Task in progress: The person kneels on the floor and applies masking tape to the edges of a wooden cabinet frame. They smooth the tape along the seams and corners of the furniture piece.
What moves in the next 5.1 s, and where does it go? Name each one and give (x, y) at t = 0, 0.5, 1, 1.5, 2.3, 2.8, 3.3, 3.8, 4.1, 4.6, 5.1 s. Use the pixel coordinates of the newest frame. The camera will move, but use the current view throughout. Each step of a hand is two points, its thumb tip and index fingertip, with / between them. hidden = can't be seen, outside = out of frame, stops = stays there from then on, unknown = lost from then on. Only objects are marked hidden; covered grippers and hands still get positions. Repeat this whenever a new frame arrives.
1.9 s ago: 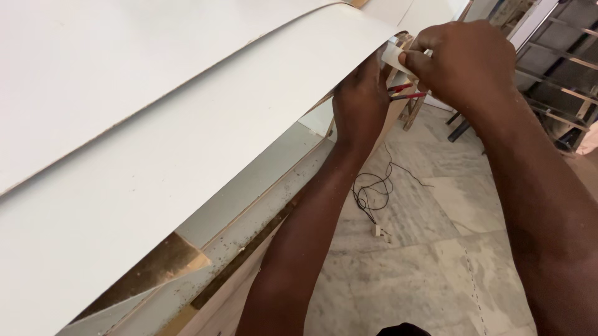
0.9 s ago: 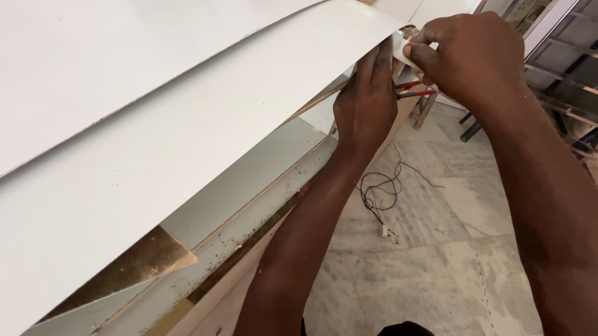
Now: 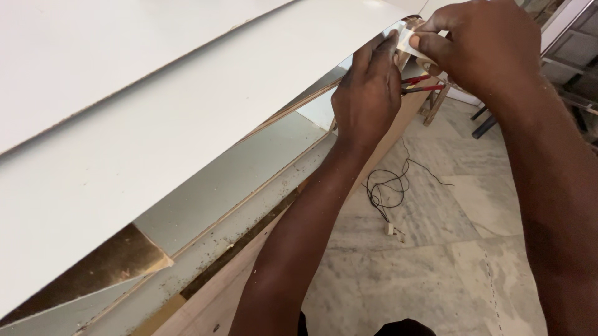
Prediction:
roll of cream masking tape: (433, 53) (432, 65) (425, 77) (425, 82) (423, 90) (414, 96) (419, 107) (446, 119) (447, 110) (404, 118) (412, 95)
left hand: (391, 61)/(391, 33) (394, 61)/(395, 41) (391, 54)/(387, 44) (394, 55)/(381, 48) (399, 56)/(374, 51) (395, 53)/(373, 55) (407, 49)/(381, 46) (416, 40)/(387, 37) (403, 58)/(377, 44) (392, 107)/(385, 99) (368, 67)/(367, 66)
right hand: (415, 38)/(427, 39) (416, 46)/(420, 39) (409, 55)/(415, 48) (401, 55)/(408, 46) (404, 49)/(402, 52) (404, 54)/(406, 62) (440, 63)/(435, 69) (465, 87)/(462, 86) (446, 100)/(455, 69) (388, 134)/(396, 88) (390, 97)/(401, 75)

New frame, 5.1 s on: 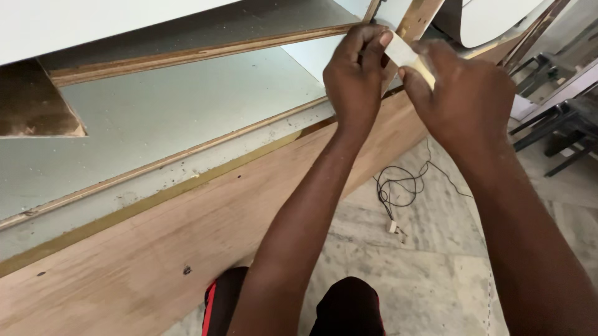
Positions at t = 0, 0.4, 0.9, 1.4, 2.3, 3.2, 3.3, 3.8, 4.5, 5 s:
roll of cream masking tape: (425, 73) (423, 58) (421, 57) (416, 56) (412, 46) (420, 42) (421, 44) (415, 46) (408, 53) (410, 68)
left hand: (387, 36)/(387, 36) (377, 31)/(378, 27) (373, 28)/(369, 23) (367, 29)/(365, 24) (363, 27)/(363, 25) (371, 40)/(371, 18) (377, 43)/(371, 17) (386, 36)/(370, 33) (385, 37)/(366, 35) (387, 30)/(362, 35)
right hand: (402, 71)/(419, 48) (408, 56)/(418, 32) (400, 47)/(412, 37) (395, 48)/(403, 36) (396, 40)/(401, 25) (399, 37)/(408, 26) (402, 39)/(406, 25) (405, 36)/(418, 29) (391, 33)/(408, 35) (401, 32)/(400, 33)

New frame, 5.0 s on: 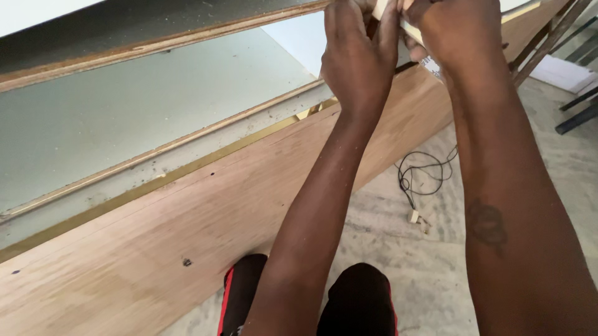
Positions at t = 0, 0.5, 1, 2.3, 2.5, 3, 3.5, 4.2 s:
roll of cream masking tape: (423, 45) (414, 110) (380, 124) (385, 72) (385, 74) (388, 75) (390, 71) (391, 67)
left hand: (394, 3)/(366, 12) (417, 5)/(383, 7) (376, 112)/(367, 88) (345, 40)/(349, 42) (342, 40)/(341, 40) (343, 42)/(342, 46) (343, 35)/(336, 40) (349, 55)/(348, 57)
right hand: (412, 5)/(412, 6) (424, 78)/(427, 68) (365, 133)/(374, 96) (375, 69)/(380, 53) (373, 67)/(376, 56) (376, 67)/(380, 57) (376, 61)/(380, 55) (373, 54)/(377, 58)

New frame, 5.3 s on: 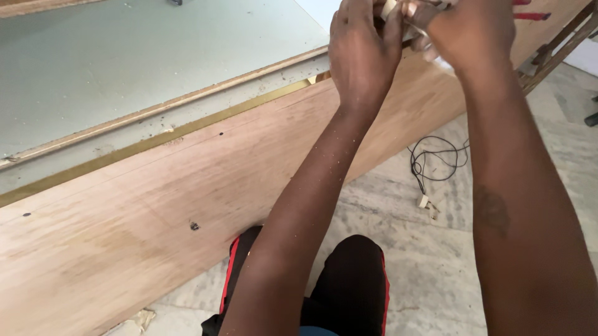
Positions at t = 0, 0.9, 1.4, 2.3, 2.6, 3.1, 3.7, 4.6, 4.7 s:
roll of cream masking tape: (435, 43) (434, 93) (432, 98) (414, 80) (423, 63) (425, 62) (421, 60) (423, 56) (425, 55)
left hand: (397, 9)/(379, 4) (413, 10)/outside (368, 43)/(368, 27) (391, 47)/(385, 44) (379, 22)/(379, 26) (372, 37)/(368, 20) (369, 30)/(371, 26) (369, 23)/(373, 22) (368, 23)/(374, 21)
right hand: (412, 5)/(419, 10) (441, 51)/(434, 56) (420, 88)/(428, 63) (390, 80)/(418, 42) (400, 58)/(415, 42) (406, 51)/(413, 46) (407, 52)/(413, 47) (409, 48)/(417, 45) (411, 47)/(420, 45)

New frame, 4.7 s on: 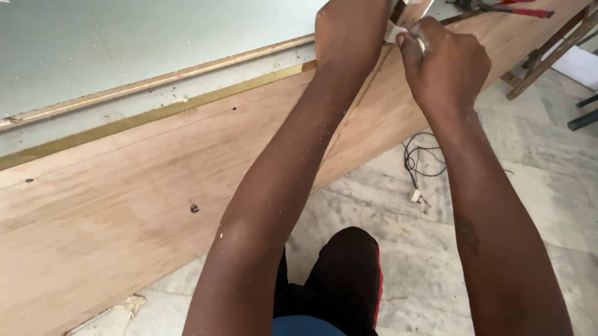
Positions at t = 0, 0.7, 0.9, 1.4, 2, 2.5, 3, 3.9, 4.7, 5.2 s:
roll of cream masking tape: (420, 48) (420, 48) (420, 50) (421, 45) (413, 100) (441, 58) (383, 55) (338, 18) outside outside
left hand: (366, 15)/(372, 12) (385, 21)/(381, 20) (390, 33)/(380, 14) (390, 30)/(379, 10) (398, 36)/(402, 4) (368, 41)/outside (340, 42)/outside outside outside outside
right hand: (406, 40)/(415, 38) (406, 41)/(414, 35) (403, 41)/(409, 35) (405, 35)/(402, 42) (436, 63)/(427, 67) (430, 46)/(456, 20) (371, 48)/(389, 16) (321, 20)/outside outside outside

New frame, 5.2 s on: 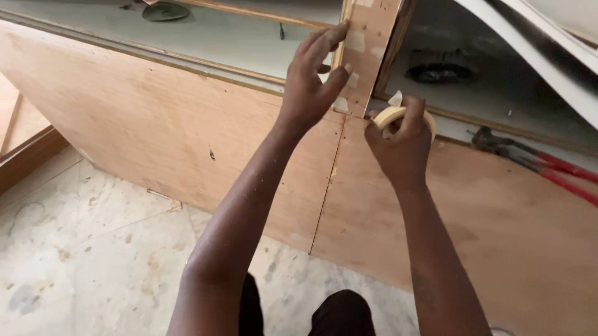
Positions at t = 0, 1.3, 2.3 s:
roll of cream masking tape: (403, 129) (317, 103) (276, 32)
left hand: (346, 68)/(343, 22) (321, 111)/(322, 116) (312, 52)/(293, 11)
right hand: (370, 117)/(399, 100) (302, 132)/(327, 79) (324, 20)/(326, 22)

